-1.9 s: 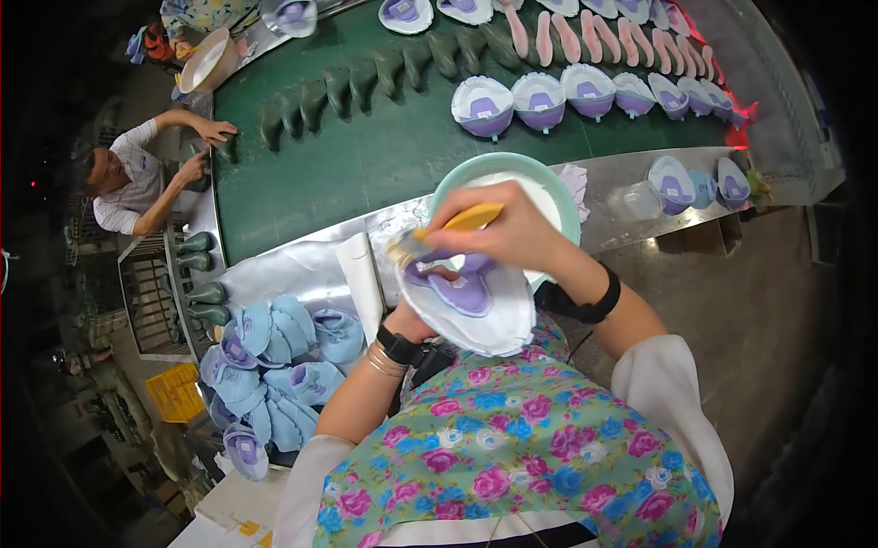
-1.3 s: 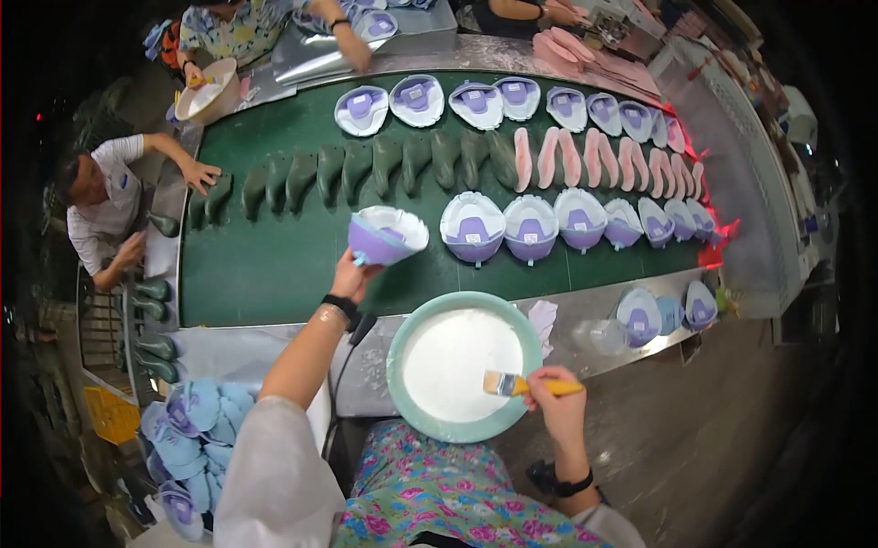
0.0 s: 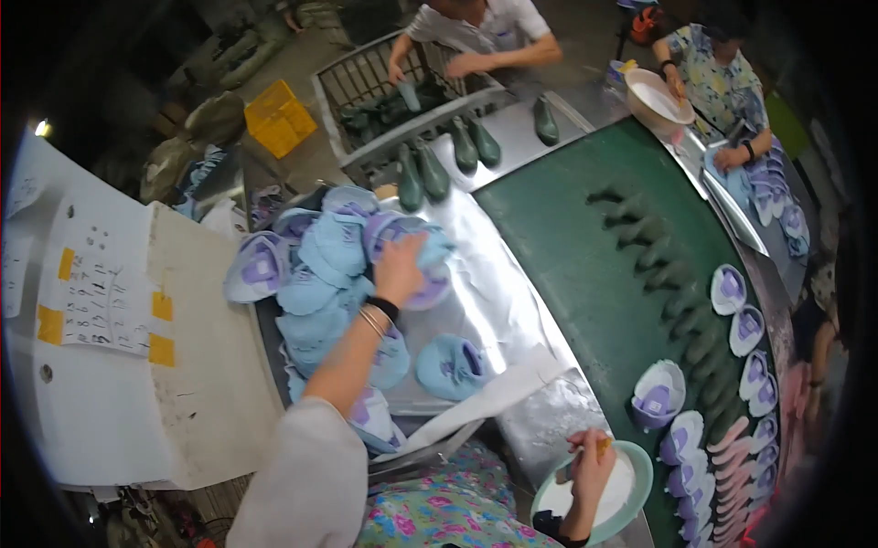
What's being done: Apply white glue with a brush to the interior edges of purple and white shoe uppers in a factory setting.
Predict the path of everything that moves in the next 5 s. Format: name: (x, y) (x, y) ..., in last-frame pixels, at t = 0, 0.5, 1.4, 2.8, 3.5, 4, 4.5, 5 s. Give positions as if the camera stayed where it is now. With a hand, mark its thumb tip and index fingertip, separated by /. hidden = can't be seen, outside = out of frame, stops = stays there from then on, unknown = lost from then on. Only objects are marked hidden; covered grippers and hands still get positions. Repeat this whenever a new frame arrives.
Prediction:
yellow-handled glue brush: (584, 459) (598, 465) (560, 490) (615, 534) (615, 547) outside (631, 532) outside
purple and white shoe upper: (409, 256) (507, 296) (583, 440) (576, 522) (611, 493) (603, 492) (583, 514) (669, 405)
left hand: (412, 266)/(423, 233) (492, 269)/(515, 264) (521, 450)/(556, 404) (559, 495)/(571, 486) (588, 477)/(598, 459) (576, 456)/(587, 464) (585, 486)/(587, 489) (628, 387)/(632, 368)
right hand: (594, 428)/(577, 440) (597, 443)/(582, 452) (539, 498)/(552, 472) (613, 539)/(617, 534) (619, 545)/(617, 545) outside (633, 529)/(630, 534) (615, 547)/(612, 547)

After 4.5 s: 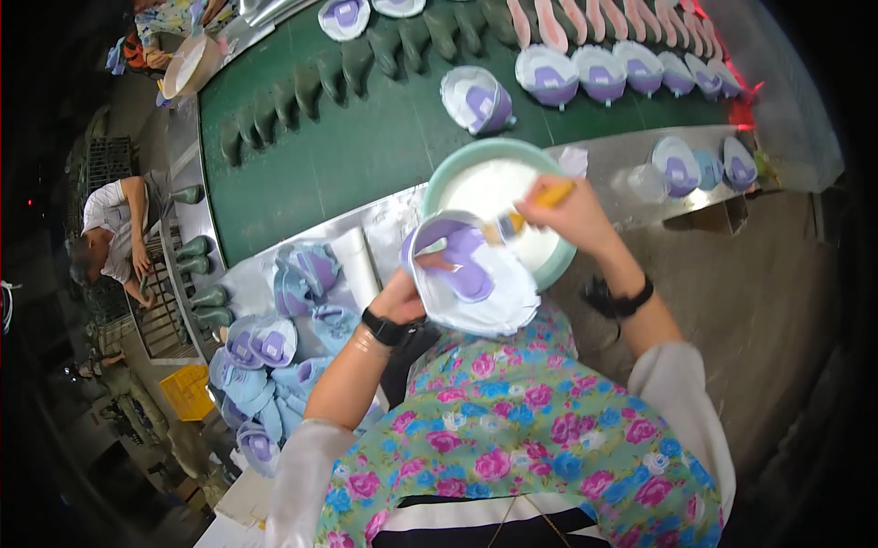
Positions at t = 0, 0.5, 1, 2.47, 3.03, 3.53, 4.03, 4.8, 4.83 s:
yellow-handled glue brush: (528, 212) (561, 239) (457, 217) (526, 221) (544, 245) (552, 207) (534, 216) (477, 213) (463, 220)
purple and white shoe upper: (469, 274) (470, 104) stops
purple and white shoe upper: hidden hidden (287, 293) (423, 297) (455, 255) (430, 248) (454, 266) (421, 111) (421, 111)
purple and white shoe upper: hidden hidden hidden (305, 275) (305, 275) (305, 275) (305, 275) (288, 274) (287, 279)
left hand: (439, 262)/(452, 256) (404, 160)/(394, 148) (329, 287)/(315, 280) (405, 325)/(407, 303) (438, 278)/(438, 252) (405, 257)/(420, 254) (410, 247)/(426, 247) (289, 291)/(277, 285) (287, 294)/(281, 292)
right hand: (520, 211)/(534, 213) (566, 226)/(566, 229) (435, 221)/(438, 229) (520, 227)/(521, 219) (541, 241)/(545, 241) (543, 209)/(548, 207) (530, 211)/(534, 212) (459, 196)/(460, 216) (445, 202)/(447, 220)

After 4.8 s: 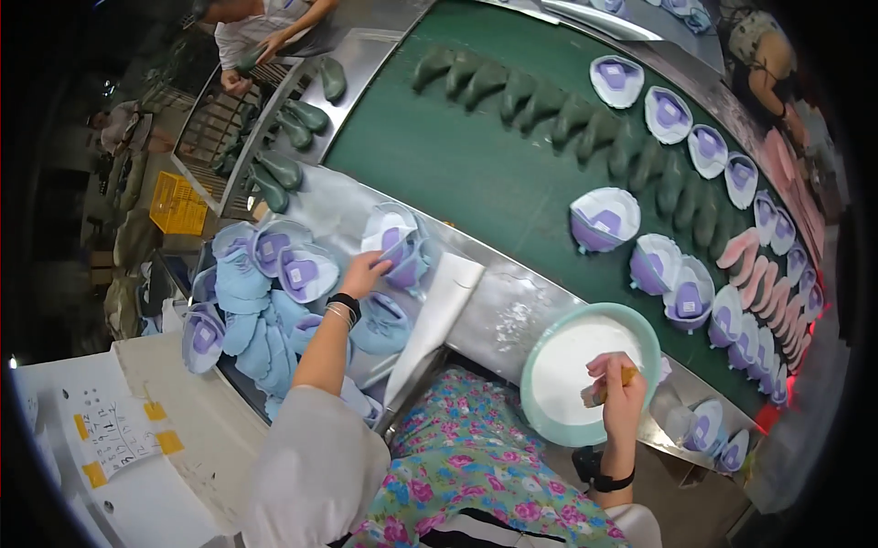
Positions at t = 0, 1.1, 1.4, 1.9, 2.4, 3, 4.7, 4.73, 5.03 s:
yellow-handled glue brush: (610, 385) (610, 412) (606, 396) (614, 415) (624, 452) (660, 451) (535, 343) (530, 346) (506, 403)
purple and white shoe upper: (392, 238) (475, 429) (491, 444) (547, 413) (570, 387) (525, 382) (614, 235) stops
purple and white shoe upper: (407, 266) (407, 266) (407, 266) (407, 266) (407, 266) (407, 266) (457, 268) (470, 281) (488, 338)
left hand: (375, 246)/(372, 238) (448, 413)/(467, 391) (475, 437)/(494, 404) (535, 402)/(542, 387) (556, 390)/(565, 360) (520, 370)/(530, 359) (427, 309)/(438, 297) (432, 325)/(448, 314) (440, 368)/(430, 302)
right hand: (614, 360)/(599, 371) (598, 407)/(596, 399) (605, 395)/(607, 393) (611, 423)/(618, 410) (623, 449)/(618, 450) (656, 453)/(664, 446) (529, 337)/(533, 315) (511, 342)/(515, 317) (481, 412)/(488, 382)

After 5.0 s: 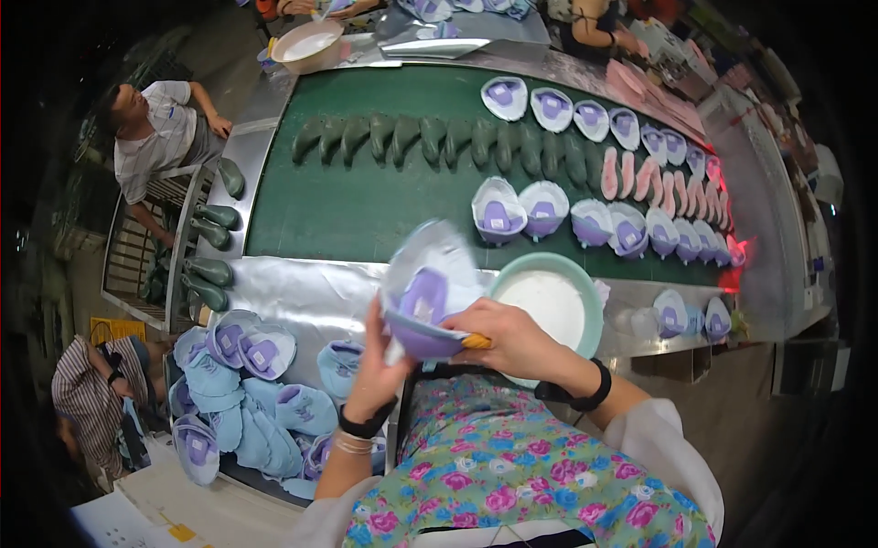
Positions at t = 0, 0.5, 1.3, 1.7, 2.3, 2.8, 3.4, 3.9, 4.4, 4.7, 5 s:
yellow-handled glue brush: (475, 341) (585, 330) (583, 320) (609, 346) (606, 350) (551, 311) (613, 329) (597, 313) (468, 287) (438, 321) (457, 326)
purple and white shoe upper: (431, 290) (485, 404) (567, 353) (574, 317) (575, 305) (574, 359) (481, 202) (472, 211) stops
purple and light blue shoe upper: (342, 366) (342, 366) (342, 366) (342, 366) (342, 366) (342, 366) (342, 366) (342, 366) (360, 332) (419, 348) (441, 357)
left hand: (411, 353)/(378, 303) (453, 400)/(451, 374) (512, 355)/(509, 334) (510, 330)/(502, 309) (496, 319)/(489, 302) (508, 349)/(514, 341) (446, 222)/(449, 217) (376, 305)/(371, 302) (351, 348)/(339, 328) (412, 376)/(383, 316) (437, 368)/(414, 308)
right hand: (461, 360)/(451, 332) (577, 320)/(577, 325) (585, 327)/(585, 317) (604, 338)/(605, 348) (605, 344)/(606, 345) (555, 319)/(554, 313) (614, 319)/(616, 325) (593, 282)/(588, 299) (445, 298)/(447, 300) (424, 336)/(423, 327) (449, 346)/(453, 330)

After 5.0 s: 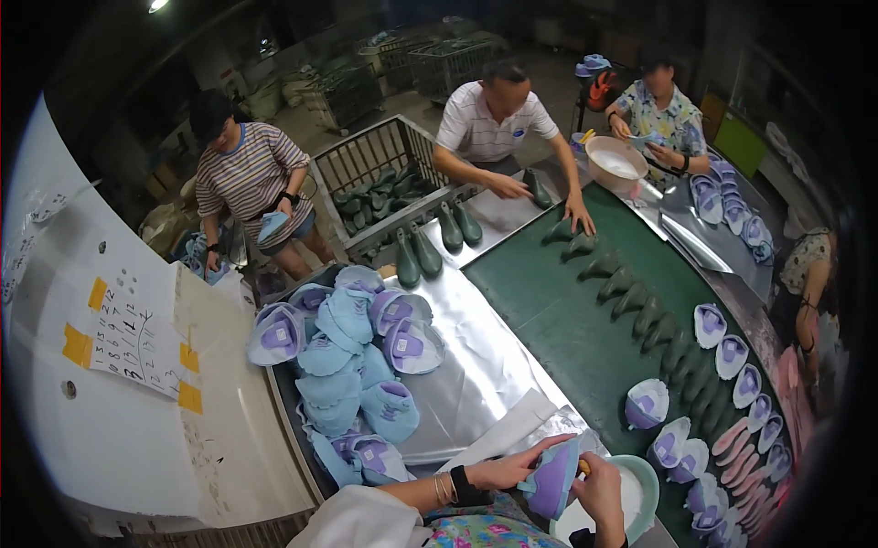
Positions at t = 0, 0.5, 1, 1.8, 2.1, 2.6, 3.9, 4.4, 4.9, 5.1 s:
yellow-handled glue brush: (583, 467) (584, 510) (592, 501) (572, 485) (575, 497) (570, 510) outside (616, 526) (649, 524) (645, 537)
purple and light blue shoe upper: (554, 477) (541, 516) (539, 495) (522, 477) (525, 486) (514, 498) outside (591, 520) (619, 529) (627, 523)
left hand: (549, 482)/(570, 433) (537, 516)/(558, 505) (528, 506)/(552, 483) (504, 502)/(532, 484) (496, 515)/(524, 501) (508, 527)/(532, 517) outside/(549, 539) (543, 506)/(549, 496) (578, 512)/(583, 506) (582, 510)/(588, 499)
right hand: (566, 475)/(577, 467) (575, 516)/(585, 505) (575, 504)/(596, 505) (556, 488)/(577, 494) (555, 501)/(574, 508) (545, 515)/(567, 521) (633, 545)/outside (615, 526)/(618, 524) (645, 530)/(651, 523) (645, 537)/(645, 536)

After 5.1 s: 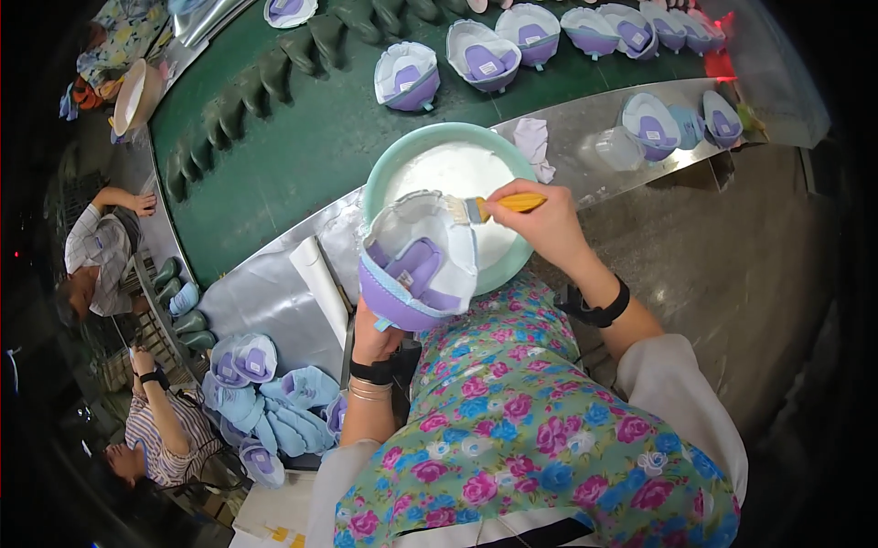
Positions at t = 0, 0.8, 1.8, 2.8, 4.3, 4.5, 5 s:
yellow-handled glue brush: (494, 207) (450, 250) (513, 219) (277, 322) (486, 205) (457, 228) (485, 250)
purple and light blue shoe upper: (418, 262) (370, 285) (356, 116) (391, 96) stops
purple and white shoe upper: (254, 358) (254, 358) (254, 358) (288, 280) (406, 304) (418, 284) (395, 261)
left hand: (395, 289)/(392, 268) (339, 302)/(341, 275) (347, 145)/(340, 130) (300, 316)/(263, 309) (374, 323)/(373, 307) (385, 301)/(387, 283) (373, 286)/(364, 261)
right hand: (489, 210)/(494, 204) (441, 253)/(439, 243) (513, 209)/(518, 211) (271, 331)/(261, 309) (478, 211)/(480, 201) (458, 231)/(454, 214) (473, 245)/(484, 251)

